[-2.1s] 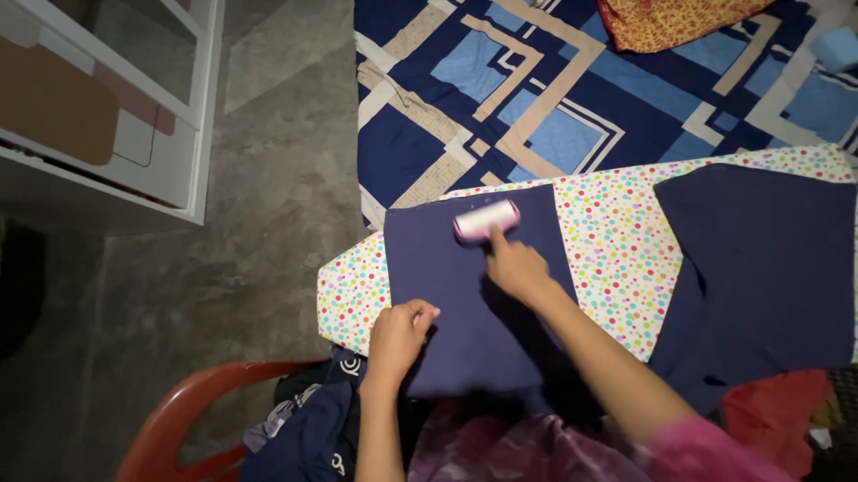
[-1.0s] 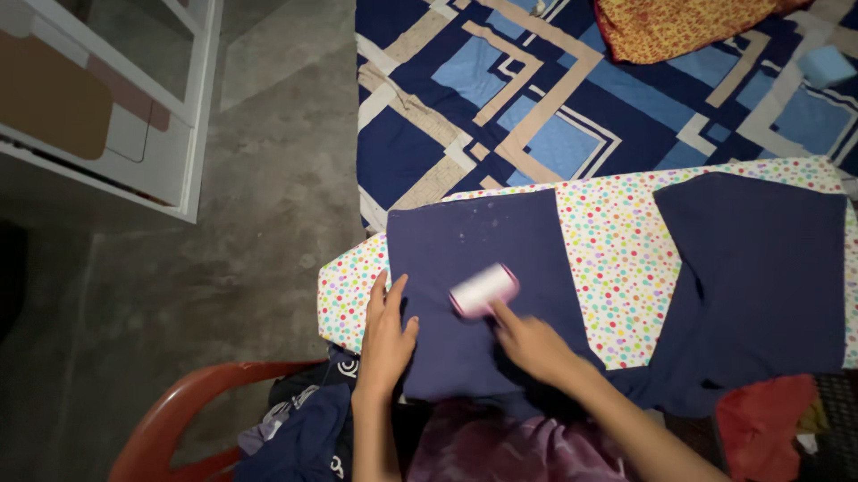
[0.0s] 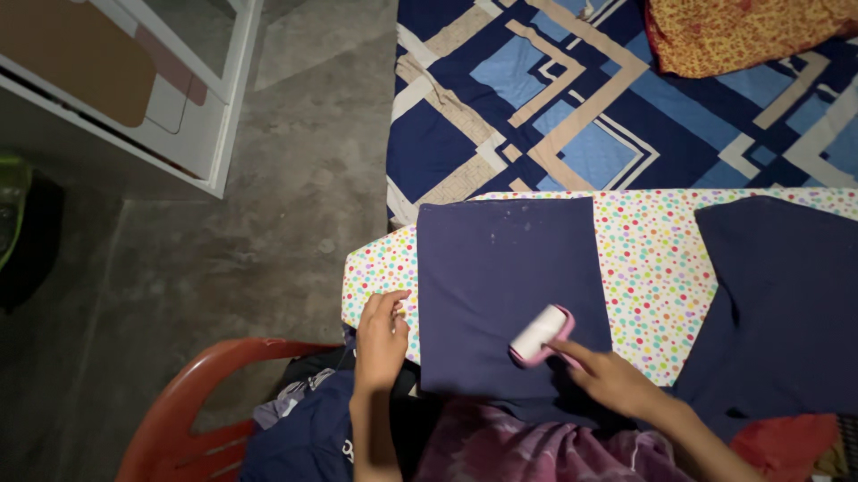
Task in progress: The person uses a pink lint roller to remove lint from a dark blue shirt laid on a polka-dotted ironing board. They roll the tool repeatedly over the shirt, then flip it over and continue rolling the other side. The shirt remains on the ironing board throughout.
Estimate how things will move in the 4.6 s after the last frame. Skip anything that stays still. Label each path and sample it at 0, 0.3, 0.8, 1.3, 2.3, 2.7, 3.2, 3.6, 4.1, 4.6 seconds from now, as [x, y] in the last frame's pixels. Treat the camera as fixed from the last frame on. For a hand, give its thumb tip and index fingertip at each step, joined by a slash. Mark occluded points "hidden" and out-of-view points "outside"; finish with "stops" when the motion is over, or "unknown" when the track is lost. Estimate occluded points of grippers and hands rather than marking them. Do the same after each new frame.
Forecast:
pink lint roller: [544, 339] [434, 244] [520, 321] [459, 257] [572, 338] [503, 282] [579, 279] [611, 136] [586, 306] [615, 266]
dark blue garment: [503, 315] [505, 323] [511, 303] [514, 317] [513, 308] [521, 321] [517, 314] [529, 280] [529, 303] [538, 308]
left hand: [399, 318]/[405, 292] [433, 321]/[434, 296] [413, 320]/[403, 285] [452, 318]/[448, 293] [417, 319]/[413, 288] [461, 330]/[434, 298] [438, 321]/[441, 295] [435, 220]/[408, 176] [474, 323]/[455, 304] [458, 302]/[417, 265]
right hand: [563, 365]/[543, 334] [446, 266]/[439, 248] [545, 358]/[526, 317] [487, 289]/[471, 262] [620, 371]/[578, 337] [542, 320]/[539, 291] [594, 332]/[594, 313] [625, 211]/[632, 178] [603, 351]/[609, 329] [618, 320]/[634, 294]

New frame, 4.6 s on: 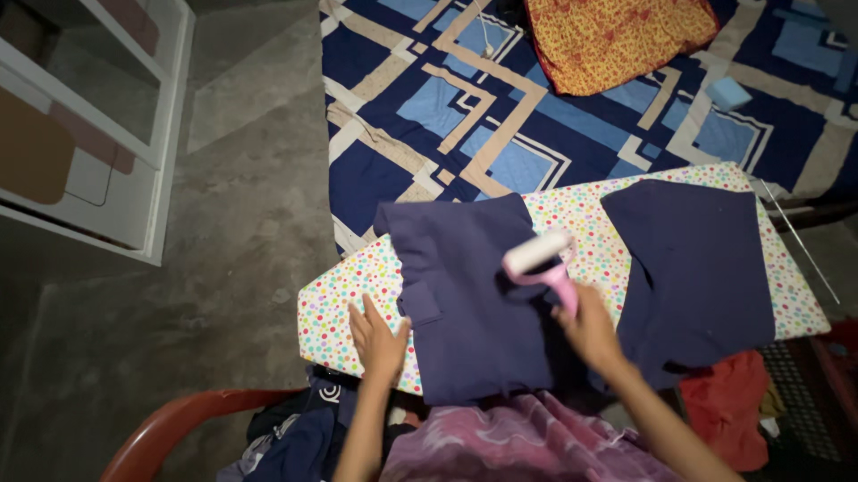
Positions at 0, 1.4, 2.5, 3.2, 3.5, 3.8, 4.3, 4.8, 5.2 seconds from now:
pink lint roller: [546, 265] [485, 288] [781, 278] [804, 330] [785, 214] [777, 240] [756, 271] [743, 334] [710, 282]
dark blue garment: [483, 315] [502, 334] [615, 316] [706, 306] [741, 317] [728, 311] [729, 320] [700, 347] [679, 349]
left hand: [410, 322]/[366, 292] [466, 341]/[447, 305] [651, 288]/[634, 283] [647, 202]/[633, 189] [685, 267]/[672, 227] [676, 328]/[651, 284] [686, 346]/[668, 301] [661, 325]/[648, 292] [624, 329]/[615, 306]
right hand: [557, 314]/[566, 287] [506, 304]/[500, 279] [790, 302]/[793, 288] [817, 329]/[808, 313] [796, 231]/[789, 220] [791, 269]/[781, 252] [771, 275]/[759, 270] [755, 363]/[752, 332] [724, 289]/[720, 289]

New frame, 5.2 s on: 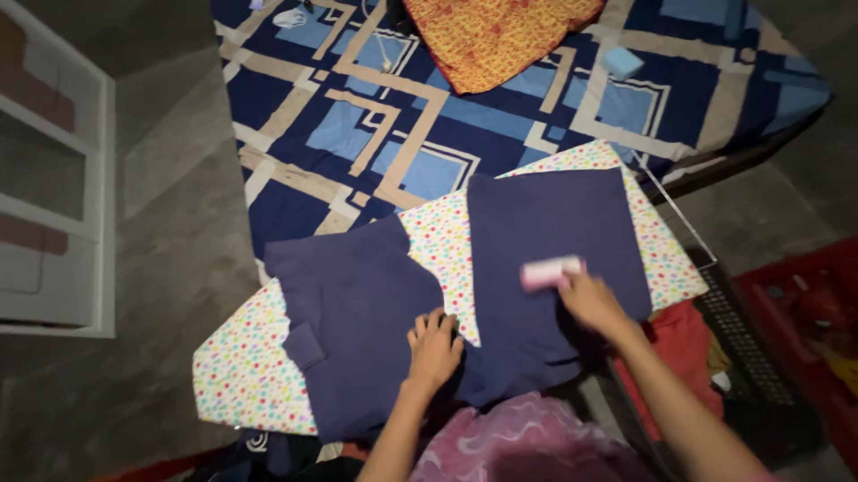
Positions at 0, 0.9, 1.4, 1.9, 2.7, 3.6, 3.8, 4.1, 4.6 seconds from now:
pink lint roller: [555, 276] [513, 214] [587, 317] [524, 211] [521, 213] [546, 198] [619, 306] [585, 211] [616, 283]
dark blue garment: [483, 361] [485, 362] [485, 360] [510, 351] [515, 335] [526, 325] [525, 327] [525, 327] [522, 334]
left hand: [461, 342]/[455, 319] [448, 361]/[433, 333] [525, 328]/[521, 311] [502, 344]/[488, 334] [510, 334]/[496, 315] [525, 337]/[508, 299] [518, 318]/[499, 278] [516, 304]/[494, 270] [521, 312]/[500, 297]
right hand: [564, 282]/[568, 280] [514, 244]/[521, 221] [591, 348]/[585, 321] [519, 245]/[518, 220] [523, 243]/[517, 225] [555, 228]/[558, 210] [626, 327]/[618, 314] [586, 247]/[598, 225] [618, 324]/[619, 310]

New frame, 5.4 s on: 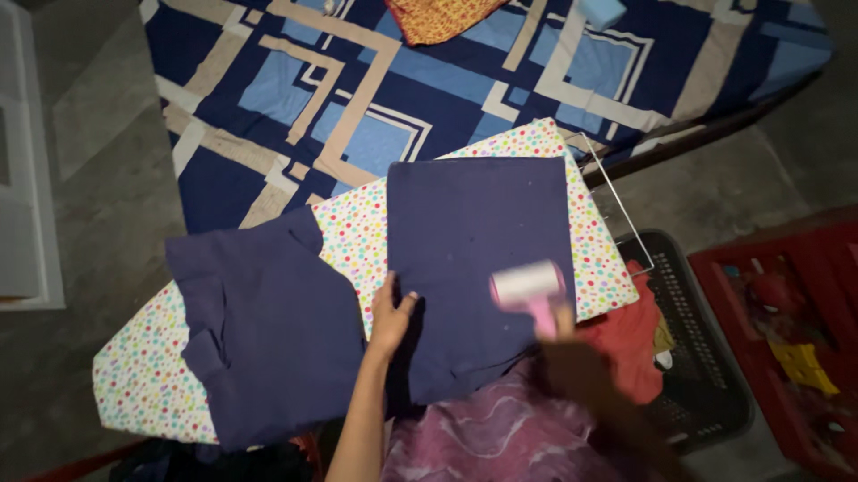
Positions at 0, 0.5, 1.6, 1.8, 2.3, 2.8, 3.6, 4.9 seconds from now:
pink lint roller: [531, 292] [537, 172] [628, 217] [637, 230] [611, 241] stops
dark blue garment: [409, 341] [402, 352] [420, 334] [433, 324] [303, 325] [280, 353] [202, 431] [339, 263]
left hand: [418, 294]/[395, 271] [477, 349]/[478, 306] [561, 325]/[590, 298] [576, 306]/[588, 295] [214, 352]/[204, 333] [165, 461]/[176, 432] outside/[34, 461] [347, 299]/[392, 292]
right hand: [536, 333]/[538, 303] [529, 201]/[547, 191] [611, 244]/[627, 232] [618, 265]/[635, 253] [501, 270]/[499, 259] [366, 310]/[364, 307] [320, 342]/[306, 304] [376, 271]/[382, 264]

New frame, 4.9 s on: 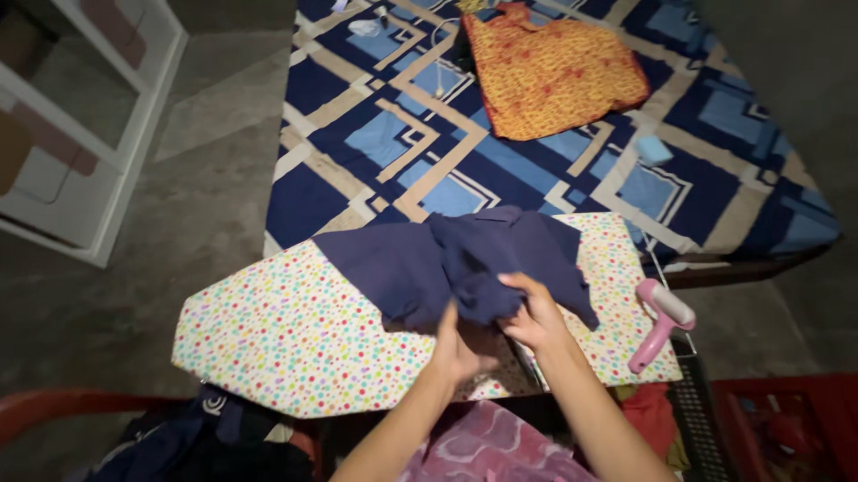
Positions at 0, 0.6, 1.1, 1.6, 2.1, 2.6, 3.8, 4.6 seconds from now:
dark blue garment: [463, 268] [448, 301] [456, 302] [504, 102] [455, 306] [469, 115] [463, 200] [475, 202]
left hand: [455, 302]/[492, 308] [393, 369]/[420, 363] [382, 363]/[393, 361] [317, 183]/[304, 154] [381, 381]/[384, 383] [303, 166]/[323, 148] [335, 265]/[351, 255] [315, 218]/[303, 195]
right hand: [506, 281]/[508, 277] [520, 301]/[493, 301] [544, 309]/[532, 308] [641, 137]/[626, 121] [532, 385]/[535, 379] [631, 127]/[608, 104] [572, 259]/[565, 258] [607, 220]/[618, 193]

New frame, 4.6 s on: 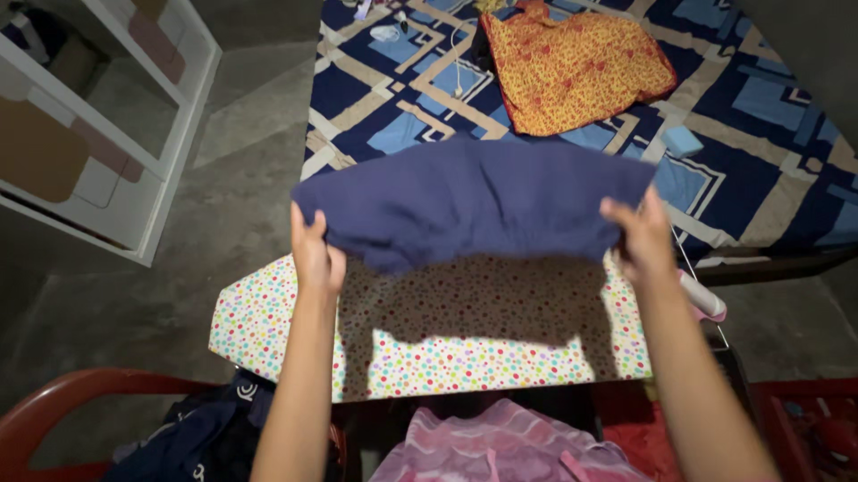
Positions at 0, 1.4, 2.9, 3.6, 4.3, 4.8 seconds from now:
dark blue garment: [476, 201] [446, 299] [502, 253] [455, 240] [424, 228] [438, 242]
left hand: [320, 218]/[309, 195] [375, 359]/[367, 339] [596, 312]/[588, 294] [333, 218]/[306, 208] [307, 193]/[299, 185] [318, 245]/[291, 228]
right hand: [606, 215]/[618, 188] [566, 345]/[566, 347] [643, 181]/[659, 158] [505, 198]/[501, 183] [419, 158]/[424, 147] [395, 256]/[395, 241]

